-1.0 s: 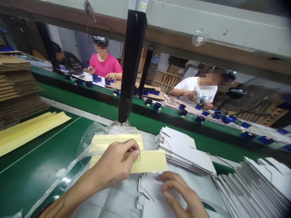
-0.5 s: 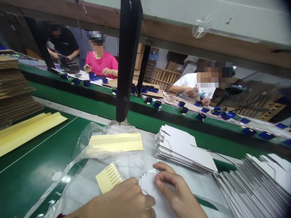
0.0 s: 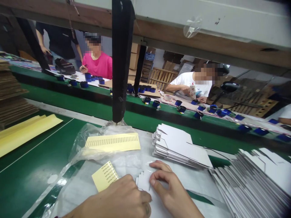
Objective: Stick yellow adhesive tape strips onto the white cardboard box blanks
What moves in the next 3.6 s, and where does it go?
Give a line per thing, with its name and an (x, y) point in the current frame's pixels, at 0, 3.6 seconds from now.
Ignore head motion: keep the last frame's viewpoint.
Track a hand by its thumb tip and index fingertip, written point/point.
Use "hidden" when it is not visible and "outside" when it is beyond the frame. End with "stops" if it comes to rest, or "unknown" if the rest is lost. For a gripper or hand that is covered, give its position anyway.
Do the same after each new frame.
yellow adhesive strip sheet: (121, 190) (136, 182)
left hand: (135, 213)/outside (143, 175)/(145, 185)

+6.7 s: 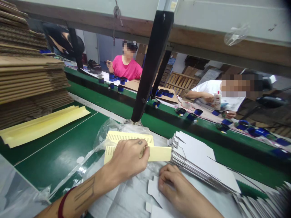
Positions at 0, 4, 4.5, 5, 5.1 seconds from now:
yellow adhesive strip sheet: (138, 154) (134, 153) (137, 154) (152, 180) (151, 182)
white cardboard box blank: (164, 201) outside outside outside outside
left hand: (144, 146)/(145, 151) (146, 146)/(144, 148) (148, 146)/(146, 149) (161, 171)/(158, 182) (161, 174)/(158, 184)
right hand: (160, 183)/(162, 190) outside outside (179, 199)/(179, 182) (176, 193)/(173, 180)

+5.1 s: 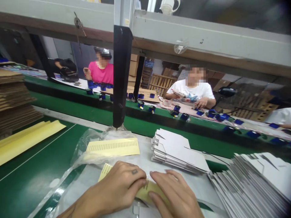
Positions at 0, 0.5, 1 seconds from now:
right hand: (157, 190)/(153, 179) (155, 183)/(146, 186) (149, 180)/(149, 190)

